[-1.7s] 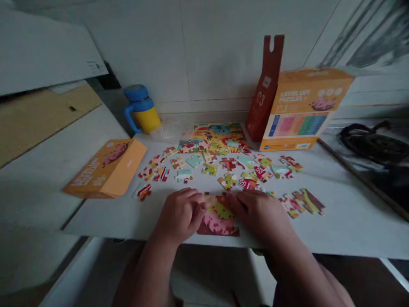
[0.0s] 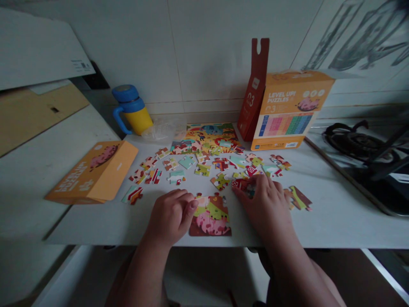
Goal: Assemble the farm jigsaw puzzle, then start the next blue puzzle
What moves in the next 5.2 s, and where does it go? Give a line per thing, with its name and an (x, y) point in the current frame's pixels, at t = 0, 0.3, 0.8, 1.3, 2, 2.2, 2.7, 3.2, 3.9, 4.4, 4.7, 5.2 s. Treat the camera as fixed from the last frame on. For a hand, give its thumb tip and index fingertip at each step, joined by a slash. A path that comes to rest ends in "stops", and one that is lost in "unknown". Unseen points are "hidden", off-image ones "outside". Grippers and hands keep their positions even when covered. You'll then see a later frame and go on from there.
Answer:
left hand: (195, 200)/(189, 215) (197, 202)/(192, 215) (206, 206)/(203, 206) (205, 204)/(202, 208) stops
right hand: (237, 187)/(251, 185) (238, 186)/(250, 185) (234, 187)/(248, 187) (235, 187)/(247, 189) (235, 188)/(247, 189) (234, 188)/(247, 189) (234, 187)/(247, 188) (236, 187)/(241, 190) (240, 188)/(240, 193) stops

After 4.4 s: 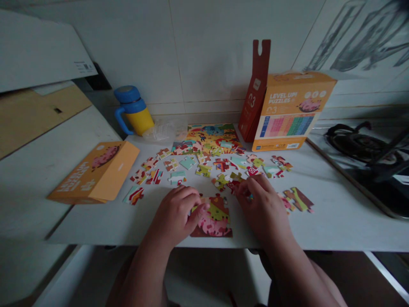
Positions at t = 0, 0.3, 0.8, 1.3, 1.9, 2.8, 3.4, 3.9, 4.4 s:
joined red barn puzzle pieces: (236, 182) (236, 182) (236, 182) (235, 183) (235, 183) (234, 256) (234, 259) (239, 267) (241, 271)
left hand: (207, 205)/(202, 210) (206, 204)/(202, 209) (206, 205)/(202, 210) (206, 204)/(202, 210) (205, 204)/(201, 209) (203, 204)/(202, 206) (203, 204)/(203, 207) (170, 196)/(184, 201) (183, 223)/(186, 225)
right hand: (241, 188)/(241, 194) (241, 188)/(240, 193) (241, 189)/(240, 194) (240, 189)/(240, 196) (238, 187)/(240, 176) (226, 237)/(236, 238) (223, 242)/(231, 239) (224, 248)/(235, 245) (224, 255)/(234, 247)

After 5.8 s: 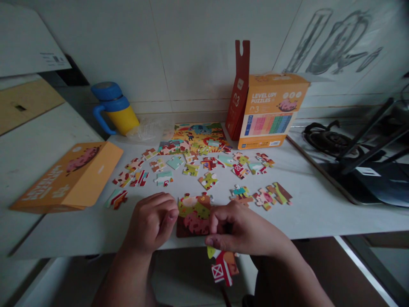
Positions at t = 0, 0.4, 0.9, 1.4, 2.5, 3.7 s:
joined red barn puzzle pieces: (222, 265) (222, 266) (222, 265) (254, 195) hidden hidden
left hand: (175, 209)/(174, 222) (174, 208)/(173, 222) (176, 208)/(175, 222) (179, 202)/(176, 217) (196, 217)/(186, 196) (191, 214)/(178, 191)
right hand: (208, 250)/(218, 240) (206, 248)/(218, 242) (206, 247)/(217, 241) (255, 177)/(259, 185) (225, 151)/(229, 145) (188, 182)/(181, 182)

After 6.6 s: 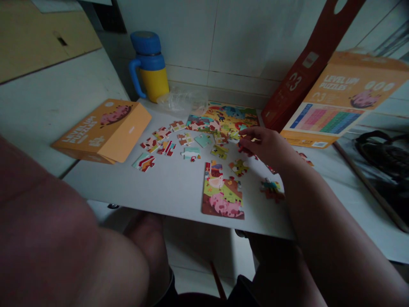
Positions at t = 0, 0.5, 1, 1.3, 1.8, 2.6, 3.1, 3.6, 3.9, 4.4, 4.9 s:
red barn window puzzle piece: (275, 164) (275, 164) (275, 164) (275, 164) (275, 164) (272, 163) (274, 163) (274, 164) (279, 161) (221, 141) (238, 145)
dark red patterned puzzle piece: (245, 148) (238, 165) (278, 124) (273, 130) (271, 144) (263, 147) stops
assembled pig puzzle section: (222, 198) (222, 198) (222, 198) (222, 198) (222, 198) (222, 198) (229, 199) (235, 203) stops
lime green puzzle piece: (238, 167) (248, 172) (257, 171) stops
lime green spotted puzzle piece: (219, 151) (219, 151) (219, 151) (219, 151) (219, 151) (219, 151) (219, 151) (219, 151) (219, 151) (229, 152) (238, 154)
right hand: (237, 141)/(240, 138) (232, 162)/(235, 159) (274, 119)/(279, 122) (267, 125)/(273, 127) (272, 141)/(271, 143) (265, 168)/(273, 160) (269, 174)/(273, 164) (268, 172)/(272, 163) (274, 165)/(281, 164) (217, 144)/(213, 142) (240, 143)/(237, 141)

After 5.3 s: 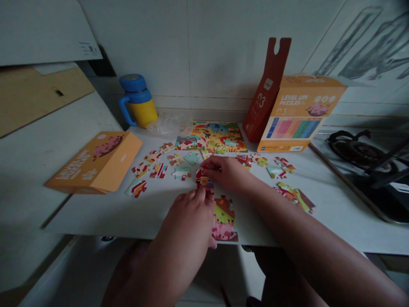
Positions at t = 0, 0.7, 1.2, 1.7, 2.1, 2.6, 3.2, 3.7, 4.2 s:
left hand: (208, 243)/(213, 198) (211, 245)/(212, 205) (218, 244)/(212, 206) (127, 175)/(131, 172) (144, 189)/(135, 190) (148, 185)/(140, 176) (162, 173)/(156, 167) (163, 175)/(151, 173) (163, 180)/(154, 170)
right hand: (204, 172)/(201, 169) (205, 177)/(202, 171) (206, 173)/(204, 166) (217, 158)/(216, 159) (217, 158)/(217, 161) (225, 151)/(224, 153) (228, 147)/(229, 152) (227, 147)/(228, 154) (230, 145)/(231, 152)

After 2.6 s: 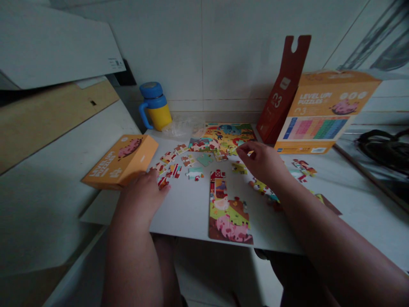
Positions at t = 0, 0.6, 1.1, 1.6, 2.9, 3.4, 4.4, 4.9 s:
left hand: (165, 184)/(158, 175) (177, 173)/(171, 167) (178, 175)/(167, 172) (178, 179)/(169, 170) (167, 169)/(164, 166) (159, 166)/(160, 165) (161, 195)/(154, 189) (164, 194)/(163, 183)
right hand: (239, 152)/(238, 154) (242, 148)/(243, 153) (241, 148)/(242, 155) (244, 146)/(245, 154) (253, 167)/(262, 164) (254, 168)/(260, 162) (268, 155)/(270, 160) (275, 156)/(283, 150)

